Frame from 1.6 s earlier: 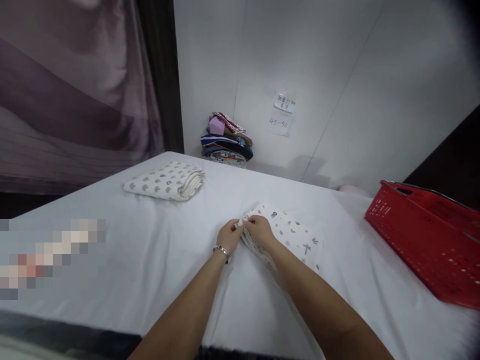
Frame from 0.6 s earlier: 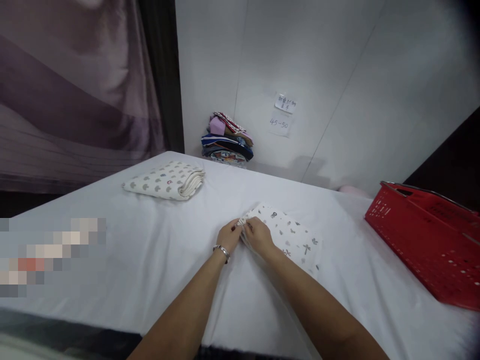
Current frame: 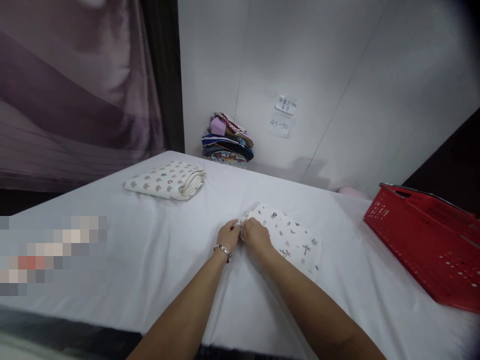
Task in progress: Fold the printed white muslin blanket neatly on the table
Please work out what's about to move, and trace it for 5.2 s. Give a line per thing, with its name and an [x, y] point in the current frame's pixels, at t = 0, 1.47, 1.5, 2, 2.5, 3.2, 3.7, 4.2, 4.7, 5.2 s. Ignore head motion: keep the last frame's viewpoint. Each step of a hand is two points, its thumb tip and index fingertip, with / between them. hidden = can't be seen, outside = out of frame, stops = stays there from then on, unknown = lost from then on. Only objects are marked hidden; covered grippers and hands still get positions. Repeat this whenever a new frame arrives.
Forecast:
left hand: [237, 227]/[241, 222] [238, 223]/[235, 223] [237, 223]/[235, 223] [241, 248]/[234, 242] [252, 255]/[255, 251] [253, 255]/[253, 251] [253, 256]/[253, 251] [253, 256]/[253, 251] [317, 279]/[317, 266] [320, 274]/[319, 271]
right hand: [244, 227]/[243, 229] [306, 297]/[299, 275] [306, 294]/[299, 273] [321, 285]/[313, 266] [322, 271]/[316, 266] [323, 273]/[316, 272] [326, 277]/[319, 272] [325, 275]/[318, 266] [325, 275]/[318, 266] [326, 277]/[318, 270]

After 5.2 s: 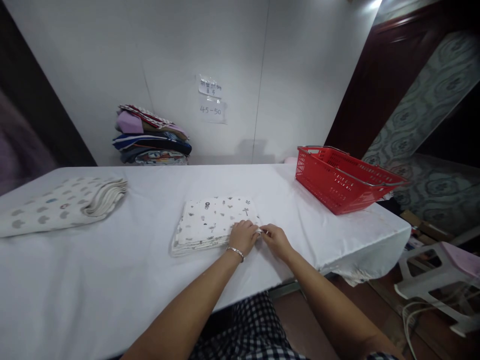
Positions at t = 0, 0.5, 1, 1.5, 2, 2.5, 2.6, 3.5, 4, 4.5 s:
left hand: [258, 234]/[258, 232] [257, 234]/[258, 232] [254, 233]/[259, 226] [239, 237]/[244, 233] [208, 241]/[212, 237] [201, 242]/[205, 239] [201, 242]/[205, 240] [215, 241]/[221, 240] [226, 241]/[228, 242] [225, 243]/[228, 244]
right hand: [263, 234]/[258, 232] [260, 237]/[258, 233] [258, 234]/[258, 232] [259, 234]/[259, 232] [260, 234]/[258, 233] [261, 236]/[257, 232] [261, 236]/[257, 231] [243, 235]/[240, 234] [243, 235]/[240, 234] [243, 244]/[238, 234]

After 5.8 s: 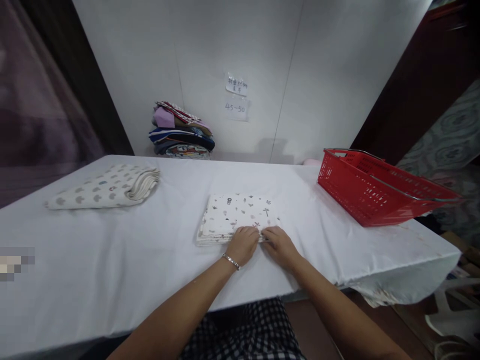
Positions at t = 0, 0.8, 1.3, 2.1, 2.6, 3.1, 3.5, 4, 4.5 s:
left hand: [256, 240]/[261, 238] [197, 236]/[197, 234] [198, 240]/[198, 239] [199, 242]/[198, 241] [199, 242]/[199, 241] [198, 241]/[198, 243] [199, 241]/[200, 243] [193, 238]/[194, 242] [202, 238]/[200, 242]
right hand: [266, 243]/[260, 234] [251, 242]/[246, 236] [210, 238]/[209, 240] [207, 237]/[207, 240] [205, 239]/[206, 239] [206, 239]/[206, 241] [204, 243]/[205, 241] [208, 236]/[208, 238] [208, 237]/[207, 238]

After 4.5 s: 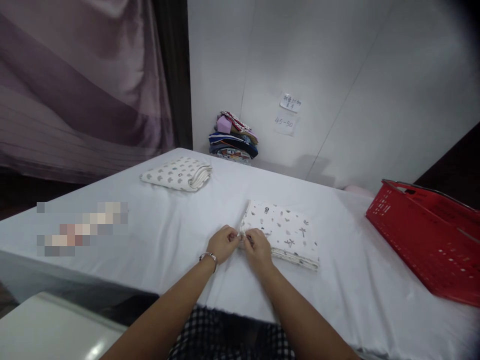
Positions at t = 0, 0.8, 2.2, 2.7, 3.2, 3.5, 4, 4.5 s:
left hand: [240, 237]/[237, 239] [235, 231]/[234, 237] [241, 243]/[234, 243] [242, 236]/[236, 239] [244, 238]/[237, 237] [246, 236]/[239, 238] [243, 232]/[237, 228] [239, 228]/[237, 225]

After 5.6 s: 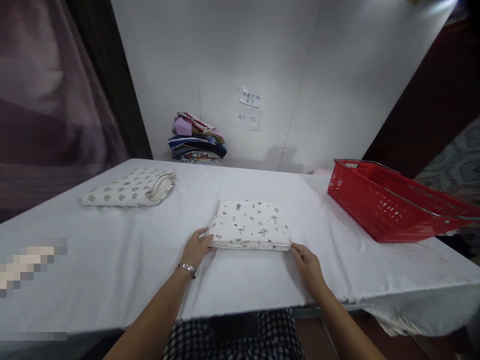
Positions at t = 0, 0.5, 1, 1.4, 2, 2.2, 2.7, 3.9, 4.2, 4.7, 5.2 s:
right hand: [294, 251]/[289, 245] [294, 239]/[294, 248] [289, 247]/[287, 241] [290, 243]/[289, 242] [290, 245]/[291, 245] [290, 245]/[290, 244] [290, 244]/[286, 238] [245, 243]/[242, 240] [247, 239]/[243, 239] [242, 249]/[241, 242] [243, 244]/[240, 242]

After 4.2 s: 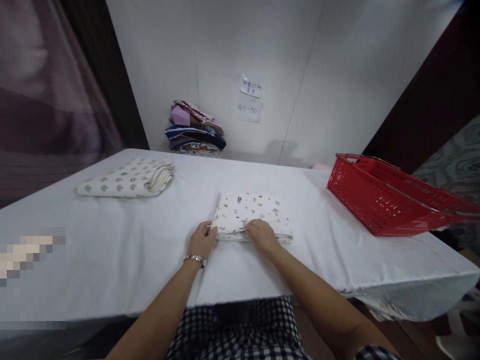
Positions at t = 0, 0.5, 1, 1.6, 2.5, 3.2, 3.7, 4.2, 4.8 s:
left hand: [217, 227]/[214, 224] [217, 227]/[214, 224] [215, 227]/[212, 223] [218, 232]/[226, 218] [239, 232]/[239, 221] [238, 233]/[239, 222] [215, 218]/[213, 220] [214, 217]/[212, 224] [223, 208]/[217, 213]
right hand: [248, 231]/[244, 231] [244, 241]/[243, 234] [244, 236]/[242, 234] [243, 237]/[240, 234] [281, 249]/[273, 238] [253, 231]/[254, 220] stops

